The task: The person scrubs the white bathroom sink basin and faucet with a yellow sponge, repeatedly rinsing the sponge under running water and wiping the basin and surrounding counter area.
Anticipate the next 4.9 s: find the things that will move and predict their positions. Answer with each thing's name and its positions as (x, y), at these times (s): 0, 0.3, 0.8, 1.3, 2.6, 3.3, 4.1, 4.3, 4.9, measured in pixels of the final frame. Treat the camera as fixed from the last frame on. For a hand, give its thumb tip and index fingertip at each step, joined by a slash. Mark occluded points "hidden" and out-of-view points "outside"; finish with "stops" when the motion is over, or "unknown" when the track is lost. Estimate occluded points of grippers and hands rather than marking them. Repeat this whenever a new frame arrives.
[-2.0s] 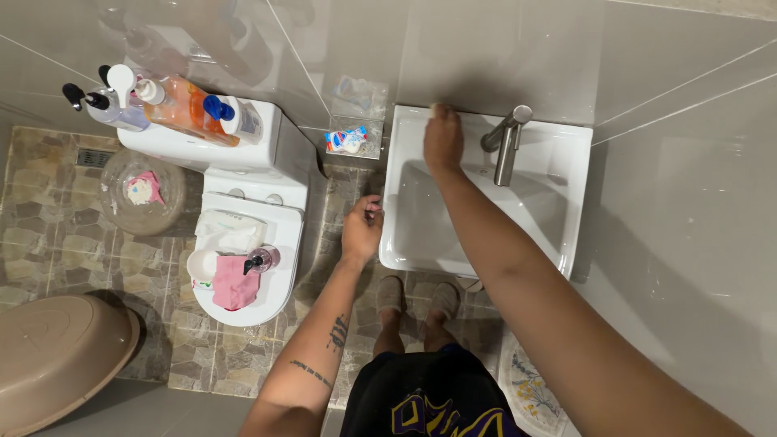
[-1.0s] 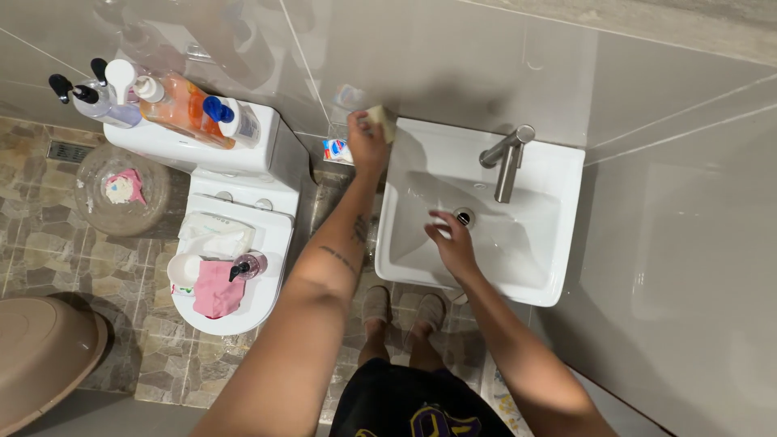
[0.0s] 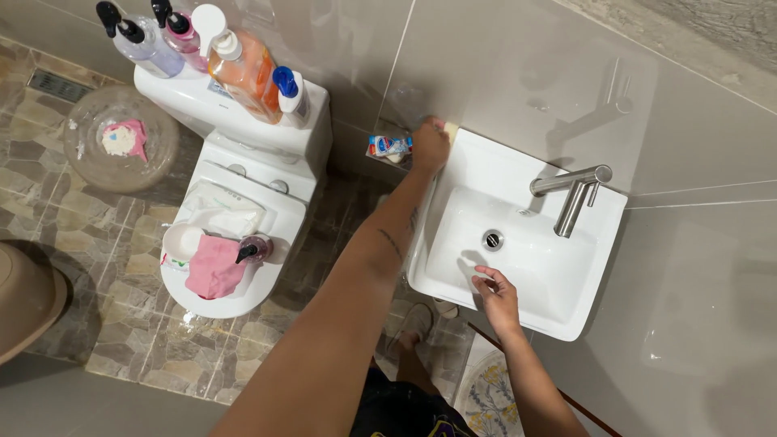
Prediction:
yellow sponge: (450, 131) (438, 155) (436, 171) (422, 203) (407, 221) (409, 265) (393, 275) (402, 288) (446, 319)
left hand: (443, 131)/(441, 125) (435, 160)/(434, 160) (432, 168)/(426, 160) (425, 210)/(421, 208) (407, 217)/(401, 212) (411, 270)/(410, 267) (396, 277)/(388, 274) (407, 291)/(398, 286) (453, 324)/(443, 314)
right hand: (474, 279)/(475, 269) (472, 279)/(473, 270) (473, 233)/(478, 223) (435, 175)/(438, 159) (448, 224)/(449, 219) (452, 249)/(453, 245) (476, 277)/(478, 271) (487, 290)/(489, 285) (518, 325)/(518, 319)

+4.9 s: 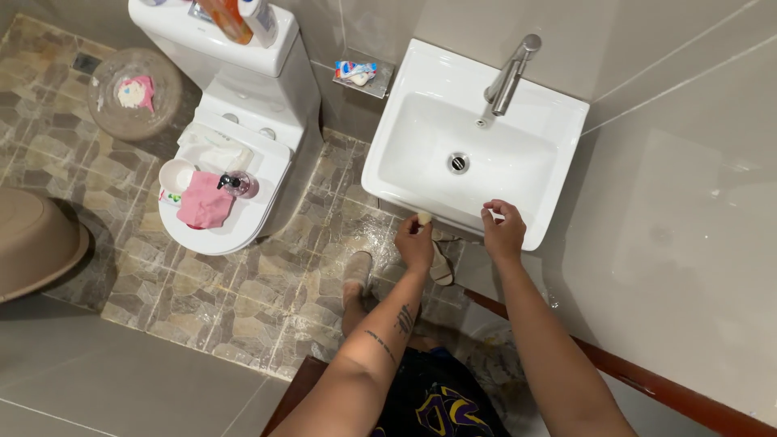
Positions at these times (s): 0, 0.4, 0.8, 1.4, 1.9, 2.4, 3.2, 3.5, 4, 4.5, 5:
yellow sponge: (424, 218) (409, 217) (433, 227) (532, 252) (568, 259) (530, 262) (518, 152) (500, 148) (504, 152) (508, 156) (511, 160)
chrome faucet lever: (521, 68) (521, 68) (521, 68) (521, 68) (521, 68) (521, 68) (552, 92) (558, 89) (547, 100) stops
left hand: (430, 222)/(421, 216) (418, 219)/(406, 214) (435, 233)/(427, 225) (532, 260)/(528, 254) (566, 266)/(560, 263) (524, 214)/(524, 197) (567, 87)/(564, 94) (572, 83)/(562, 94) (490, 145)/(500, 151) (498, 115)/(509, 128) (529, 78)/(524, 83)
right hand: (485, 210)/(486, 207) (522, 233)/(523, 229) (546, 249)/(547, 245) (555, 270)/(557, 266) (562, 273)/(576, 258) (540, 256)/(549, 254) (531, 146)/(522, 138) (511, 139)/(508, 137) (501, 132)/(494, 143) (503, 134)/(494, 140) (517, 151)/(506, 157)

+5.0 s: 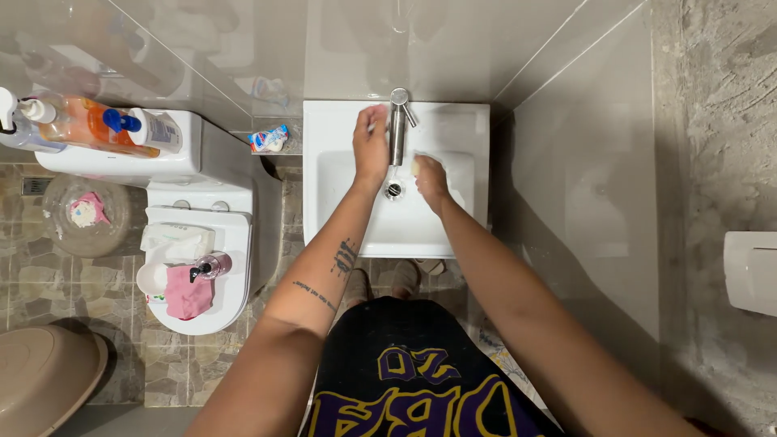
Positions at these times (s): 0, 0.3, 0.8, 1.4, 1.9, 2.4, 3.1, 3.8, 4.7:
yellow sponge: (416, 166) (395, 173) (331, 172) (369, 180) (406, 166) (424, 165) (449, 164) (333, 156) (379, 228)
left hand: (381, 112)/(384, 112) (398, 171)/(398, 164) (326, 157)/(331, 157) (368, 167)/(375, 179) (392, 158)/(388, 162) (408, 140)/(412, 124) (334, 139)/(335, 129) (303, 208)/(301, 181) (306, 205)/(303, 182)
right hand: (418, 158)/(411, 164) (401, 183)/(392, 180) (372, 153)/(354, 161) (374, 168)/(375, 180) (397, 166)/(398, 152) (381, 160)/(385, 147) (447, 174)/(458, 164) (339, 162)/(341, 151) (379, 222)/(372, 226)

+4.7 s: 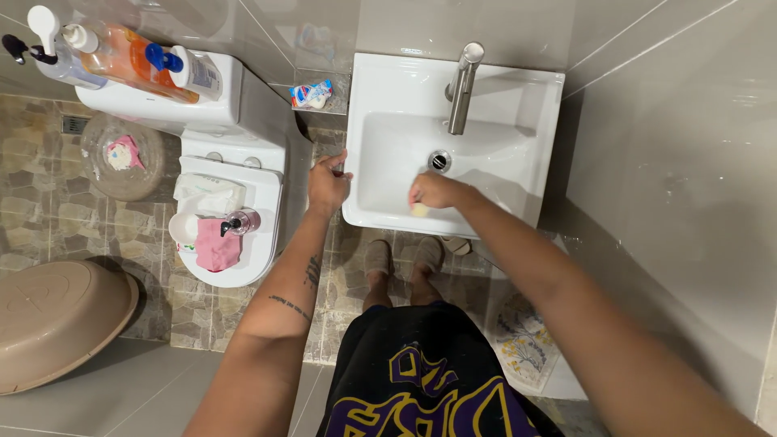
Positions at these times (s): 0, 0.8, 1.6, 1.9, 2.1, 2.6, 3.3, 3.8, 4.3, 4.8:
yellow sponge: (419, 209) (455, 215) (457, 174) (458, 157) (459, 145) hidden hidden (464, 159) (394, 155) (463, 158)
left hand: (347, 177)/(347, 154) (353, 178)/(349, 154) (360, 174)/(345, 148) stops
right hand: (419, 202)/(412, 207) (464, 210)/(456, 210) (506, 194)/(505, 196) (513, 147)/(512, 147) (462, 155)/(465, 156) (499, 158)/(499, 160) (484, 178)/(482, 180) (473, 164)/(470, 155) (406, 161)/(400, 159) (472, 162)/(470, 165)

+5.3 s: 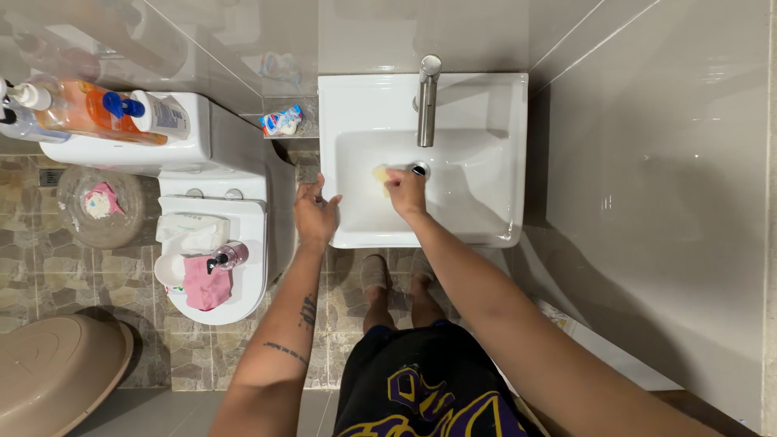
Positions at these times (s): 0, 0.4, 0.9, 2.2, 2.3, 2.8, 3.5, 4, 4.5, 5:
yellow sponge: (382, 176) (353, 177) hidden (346, 231) (359, 232) (499, 225) (513, 98) (445, 112) (447, 108) (399, 101)
right hand: (386, 186)/(386, 176) (366, 178)/(360, 173) (444, 161)/(444, 165) (355, 241)/(351, 227) (368, 244)/(366, 232) (501, 236)/(503, 231) (519, 104)/(520, 104) (447, 116)/(446, 117) (454, 113)/(447, 108) (400, 113)/(401, 103)

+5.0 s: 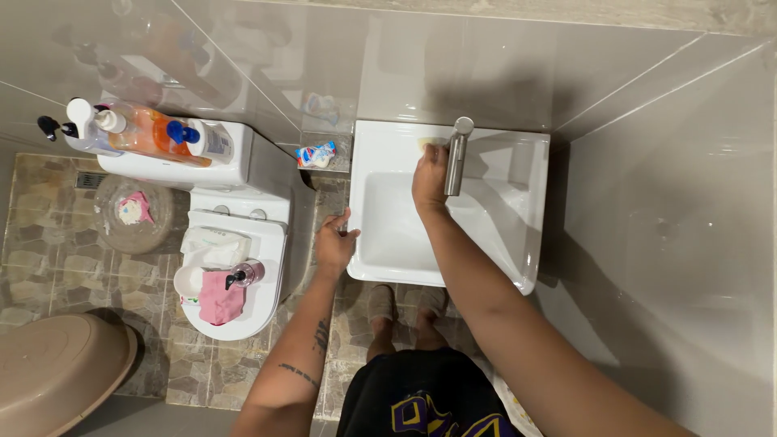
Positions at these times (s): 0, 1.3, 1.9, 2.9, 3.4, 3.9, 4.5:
yellow sponge: (426, 144) (461, 129) (464, 188) (466, 175) (463, 195) (468, 200) (457, 195)
left hand: (359, 232)/(349, 211) (357, 236)/(351, 217) (435, 180)/(439, 171) (453, 199)/(454, 191) (449, 198)/(452, 196) stops
right hand: (425, 155)/(428, 147) (473, 140)/(456, 131) (473, 185)/(467, 174) (476, 175)/(477, 168) (472, 197)/(470, 187) (477, 205)/(475, 194) (468, 200)/(462, 191)

